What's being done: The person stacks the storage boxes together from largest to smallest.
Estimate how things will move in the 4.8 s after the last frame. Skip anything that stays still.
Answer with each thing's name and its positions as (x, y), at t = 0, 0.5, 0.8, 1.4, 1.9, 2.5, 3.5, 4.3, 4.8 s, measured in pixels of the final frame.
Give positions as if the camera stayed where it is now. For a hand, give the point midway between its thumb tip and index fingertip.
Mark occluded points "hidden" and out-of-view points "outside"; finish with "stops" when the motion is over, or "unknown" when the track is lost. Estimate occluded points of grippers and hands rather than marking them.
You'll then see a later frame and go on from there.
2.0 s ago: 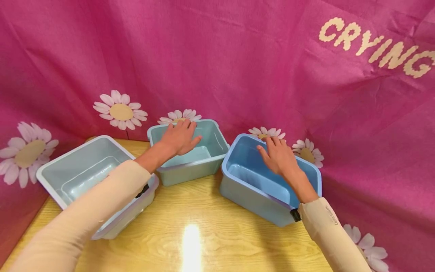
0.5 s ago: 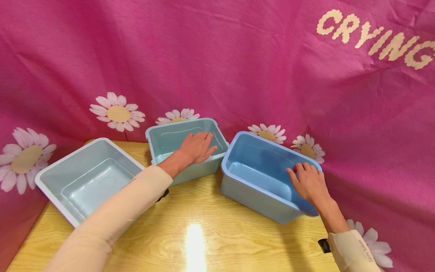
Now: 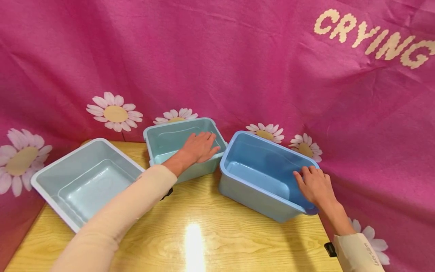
left hand: (220, 142) (224, 144) (227, 146) (230, 152) (230, 153) (228, 156) (230, 157) (226, 167) (225, 172)
right hand: (297, 172) (306, 178) (309, 181) (316, 186) (316, 191) (314, 193) (317, 192) (321, 197) (321, 198)

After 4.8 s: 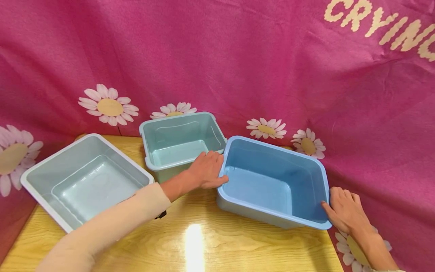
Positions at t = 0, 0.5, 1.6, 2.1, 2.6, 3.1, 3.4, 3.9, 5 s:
large blue plastic box: (271, 184) (269, 185) (258, 190) (250, 192) (242, 195) (232, 197) (228, 198) (222, 200) (221, 198)
left hand: (225, 170) (222, 174) (207, 188) (197, 193) (188, 197) (177, 201) (174, 203) stops
right hand: (324, 198) (323, 197) (312, 198) (305, 197) (297, 199) (289, 198) (284, 199) (278, 199) (278, 196)

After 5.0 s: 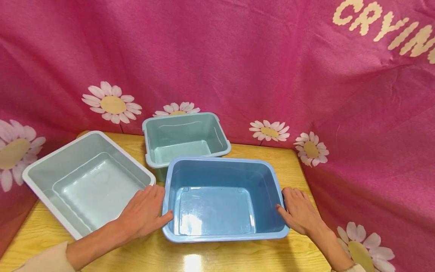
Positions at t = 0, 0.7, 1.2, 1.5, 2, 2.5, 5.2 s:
left hand: (172, 202) (168, 196) (146, 180) (133, 171) (112, 161) (96, 156) (67, 155)
right hand: (280, 199) (279, 198) (267, 197) (247, 197) (221, 198) (196, 202) (141, 204)

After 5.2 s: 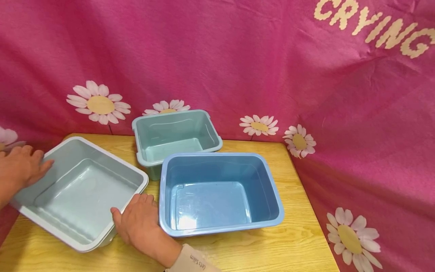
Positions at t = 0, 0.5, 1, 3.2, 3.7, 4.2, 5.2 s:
light grey plastic box: (80, 192) (79, 192) (77, 190) (86, 176) (96, 166) (115, 156) (172, 151)
right hand: (134, 204) (138, 202) (139, 197) (176, 181) (191, 174) (214, 166) (252, 155)

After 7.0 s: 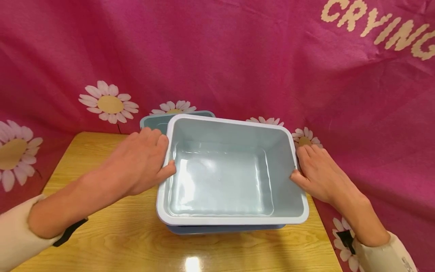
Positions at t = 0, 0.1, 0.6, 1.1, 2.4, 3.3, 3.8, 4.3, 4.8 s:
light grey plastic box: (230, 172) (231, 173) (231, 178) (228, 182) (226, 182) (224, 186) (224, 187) (219, 189) (220, 191)
left hand: (169, 158) (170, 160) (172, 164) (172, 169) (172, 170) (174, 174) (174, 175) (172, 178) (173, 180)
right hand: (300, 166) (299, 167) (297, 171) (291, 173) (283, 172) (276, 175) (272, 176) (268, 179) (269, 180)

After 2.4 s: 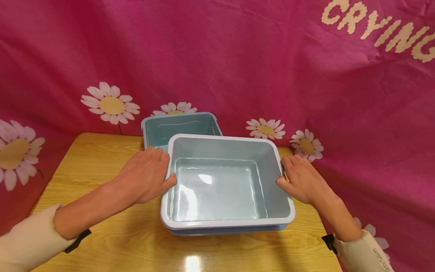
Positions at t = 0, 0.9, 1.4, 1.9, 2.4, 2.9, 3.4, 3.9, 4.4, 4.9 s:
light grey plastic box: (226, 183) (225, 187) (224, 188) (220, 190) (221, 192) (220, 193) (220, 192) (221, 192) stops
left hand: (173, 171) (174, 174) (175, 176) (173, 178) (174, 181) (174, 182) (175, 182) (176, 181) (179, 182) (180, 183)
right hand: (283, 173) (277, 177) (272, 177) (268, 180) stops

